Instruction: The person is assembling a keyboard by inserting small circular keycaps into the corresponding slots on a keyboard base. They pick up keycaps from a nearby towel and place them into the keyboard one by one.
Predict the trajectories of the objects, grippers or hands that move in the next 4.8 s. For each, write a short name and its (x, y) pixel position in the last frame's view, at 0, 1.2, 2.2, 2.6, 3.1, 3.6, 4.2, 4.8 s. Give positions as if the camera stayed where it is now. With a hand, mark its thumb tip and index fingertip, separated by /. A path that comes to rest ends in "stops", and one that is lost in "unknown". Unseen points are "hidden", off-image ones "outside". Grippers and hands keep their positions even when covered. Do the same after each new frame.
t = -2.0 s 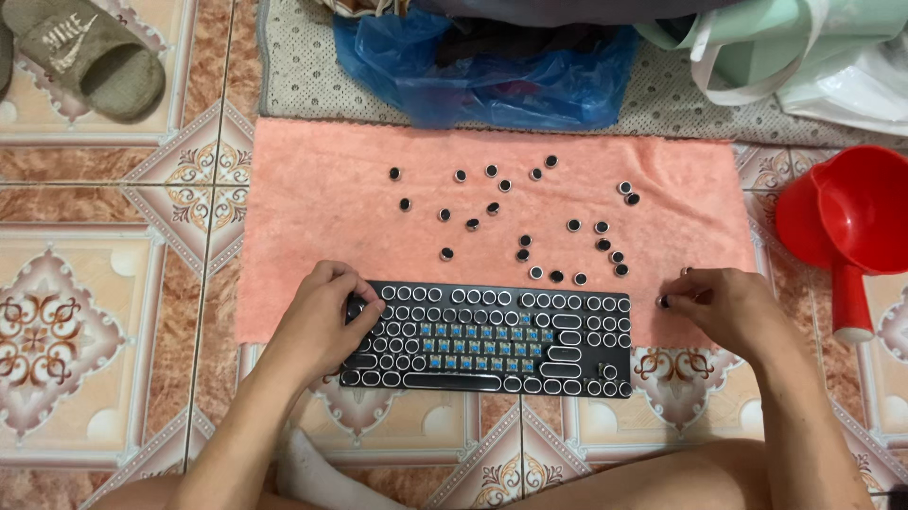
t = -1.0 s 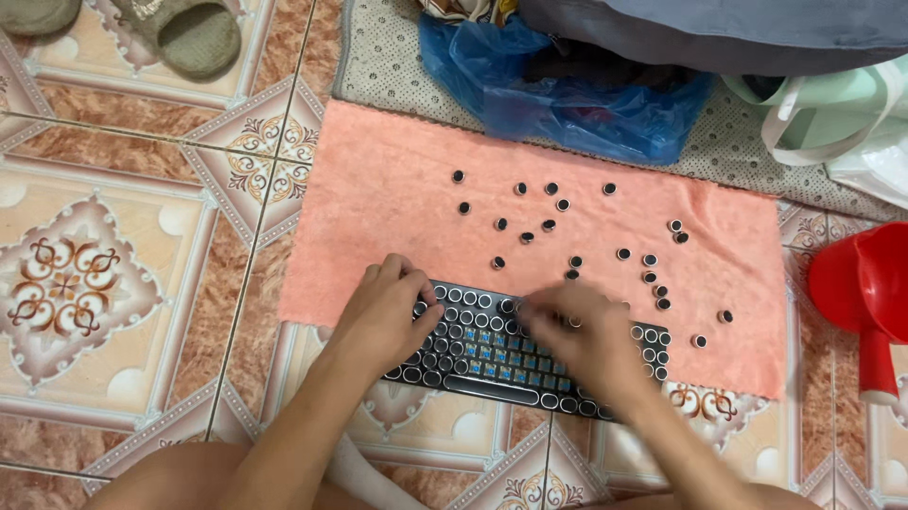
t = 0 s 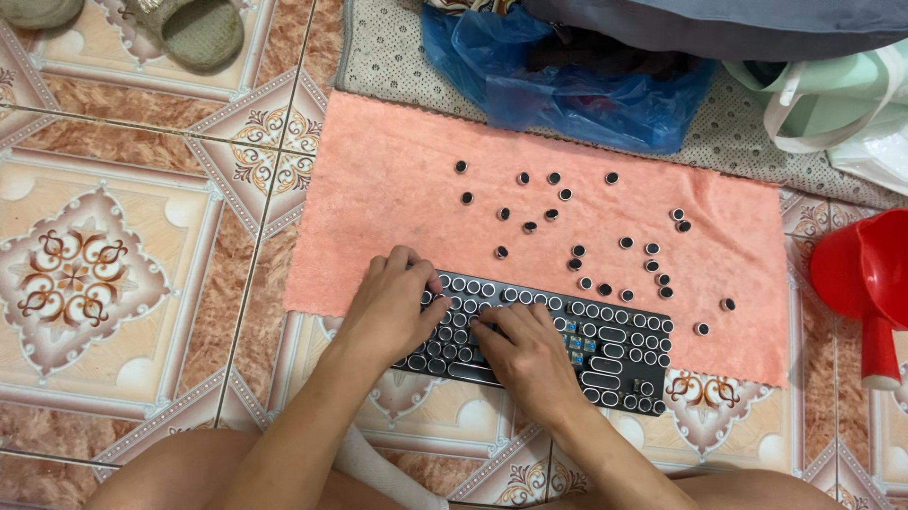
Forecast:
round black keycap: (529, 227) (529, 227) (529, 227) (529, 227) (529, 227) (528, 232) (476, 349) (472, 343)
left hand: (447, 299)/(436, 292) (471, 314)/(460, 281) (485, 322)/(465, 280) (477, 321)/(465, 276) (466, 316)/(467, 284) (452, 308)/(460, 288) (459, 315)/(461, 289) (472, 345)/(468, 281)
right hand: (476, 332)/(473, 325) (477, 330)/(492, 348) (558, 385)/(592, 408) (555, 381)/(593, 405) (546, 296)/(545, 300) (543, 243)/(533, 239) (477, 356)/(480, 345) (469, 347)/(473, 337)

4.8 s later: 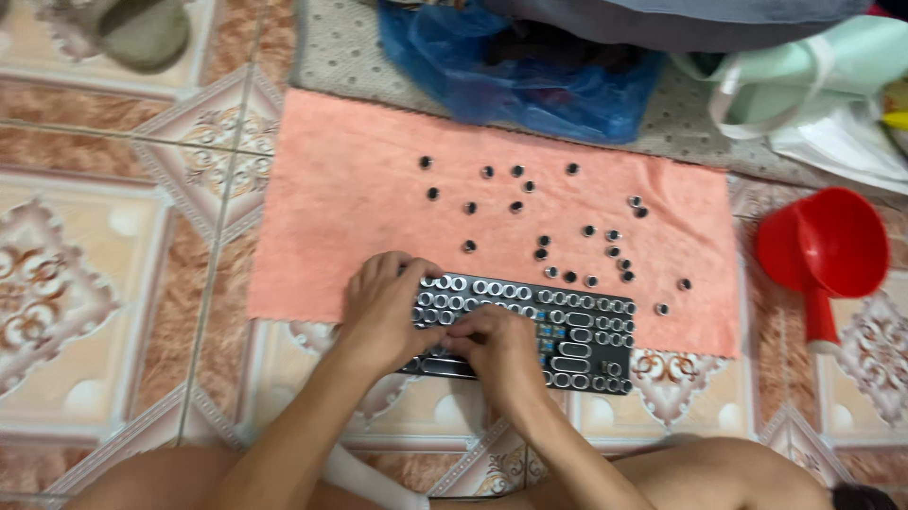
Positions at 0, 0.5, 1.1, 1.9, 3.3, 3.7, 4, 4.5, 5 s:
round black keycap: (589, 231) (589, 231) (589, 231) (589, 231) (527, 316) (462, 349) stops
left hand: (445, 340)/(437, 276) (437, 336)/(438, 277) (438, 340)/(437, 277) (447, 342)/(437, 276) (444, 343)/(442, 302) (435, 339)/(442, 299) (428, 352)/(444, 302) stops
right hand: (441, 342)/(445, 331) (449, 341)/(445, 334) (453, 340)/(449, 333) (465, 331)/(452, 325) (531, 328)/(525, 309) (461, 354)/(456, 340) (462, 352)/(455, 339) (458, 351)/(458, 335) (458, 352)/(470, 335)

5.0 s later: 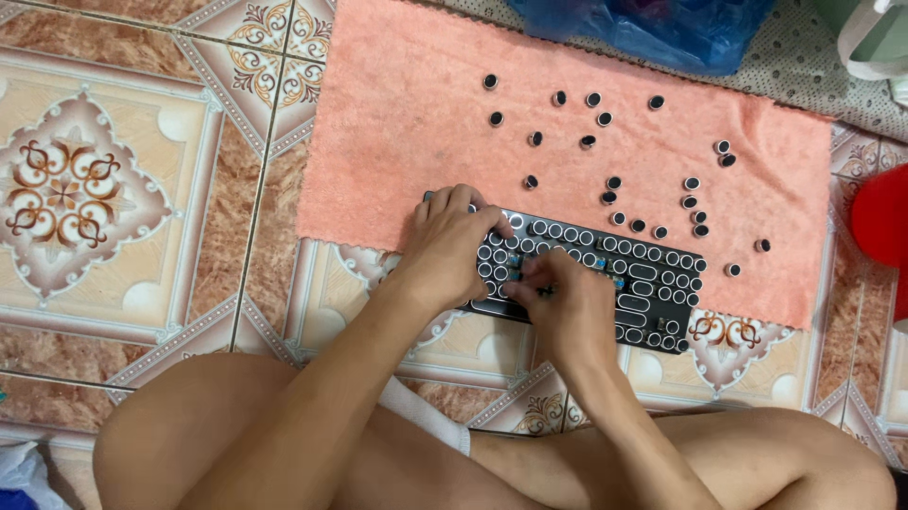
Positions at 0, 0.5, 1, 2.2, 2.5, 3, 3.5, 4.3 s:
round black keycap: (514, 286) (569, 299) (501, 292) (509, 290) (506, 289) (507, 289) (508, 290) (527, 323)
left hand: (477, 294)/(503, 239) (483, 261)/(499, 229) (464, 251)/(485, 218) (462, 254)/(484, 224) (491, 290)/(496, 237) (483, 281)/(497, 232) (489, 293)/(496, 233) (507, 289)/(504, 233)
right hand: (512, 290)/(526, 274) (577, 314)/(567, 296) (498, 297)/(505, 285) (501, 287)/(504, 291) (507, 288)/(510, 296) (504, 292)/(502, 313) (508, 287)/(507, 300) (525, 334)/(515, 324)

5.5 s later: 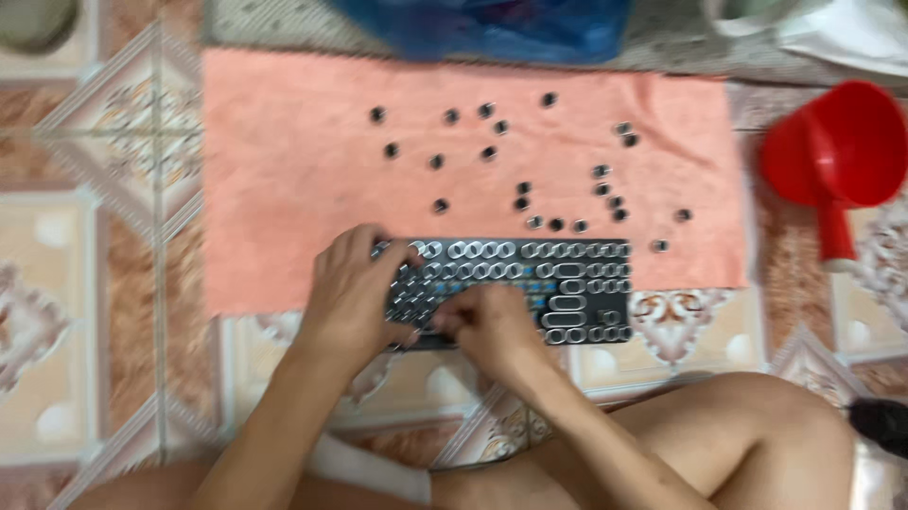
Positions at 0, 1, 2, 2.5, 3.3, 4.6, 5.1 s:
round black keycap: (438, 323) (442, 320) (549, 191) (557, 198) stops
round black keycap: (533, 222) (533, 222) (533, 222) (469, 301) (440, 320) (444, 320) (450, 315)
right hand: (438, 320)/(433, 317) (446, 318)/(437, 328) (552, 202)/(543, 191) (469, 309)/(463, 298) (443, 319)/(437, 312) (444, 325)/(443, 316) (446, 320)/(446, 313)

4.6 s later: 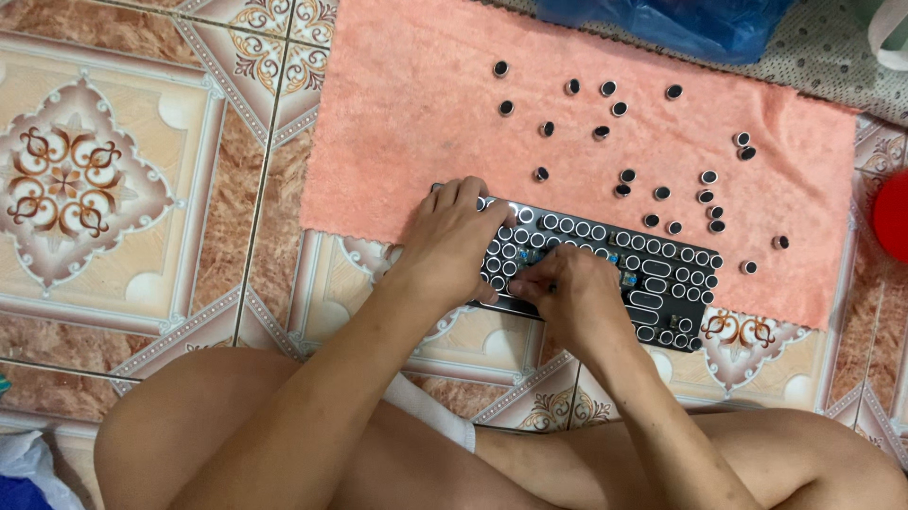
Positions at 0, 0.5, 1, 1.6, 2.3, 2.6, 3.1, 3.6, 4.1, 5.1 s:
round black keycap: (515, 286) (523, 282) (522, 287) (520, 288) (541, 299) (542, 294) (541, 287) (540, 290) (536, 291) hidden
left hand: (493, 301)/(505, 230) (495, 295)/(504, 229) (490, 299)/(506, 229) (504, 290)/(505, 226) (506, 287)/(509, 225) (506, 287)/(511, 227) (509, 287)/(514, 228) (505, 289)/(510, 228) (505, 288)/(509, 228) (512, 288)/(513, 223)
right hand: (516, 291)/(517, 282) (522, 286)/(520, 280) (521, 291)/(521, 290) (514, 295)/(524, 298) (544, 304)/(540, 302) (548, 299)/(544, 297) (551, 287)/(545, 287) (552, 290)/(546, 292) (549, 290)/(542, 294) (729, 144)/(742, 137)

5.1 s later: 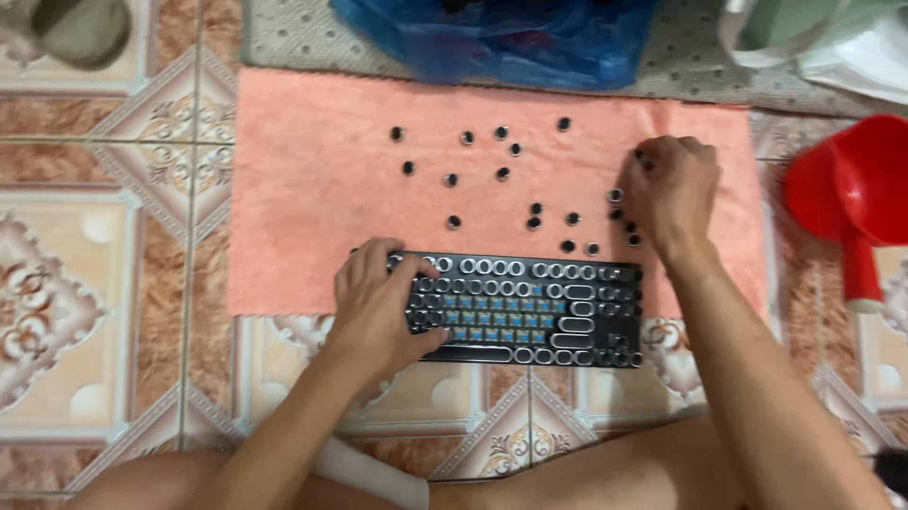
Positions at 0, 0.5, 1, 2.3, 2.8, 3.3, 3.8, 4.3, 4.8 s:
round black keycap: (640, 156) (596, 183) (442, 304) (447, 306) hidden hidden hidden hidden hidden
left hand: (442, 339)/(432, 276) (442, 339)/(429, 280) (440, 339)/(427, 278) (440, 337)/(429, 278) (427, 339)/(430, 280) (434, 320)/(431, 281) (436, 318)/(434, 281) (433, 323)/(430, 279) (431, 323)/(430, 279)
right hand: (632, 161)/(642, 153) (606, 183)/(601, 162) (447, 319)/(434, 316) (446, 324)/(464, 323) (501, 369)/(503, 381) (491, 383)/(492, 388) (540, 335)/(542, 341) (633, 250)/(653, 229) (622, 236)/(631, 221)

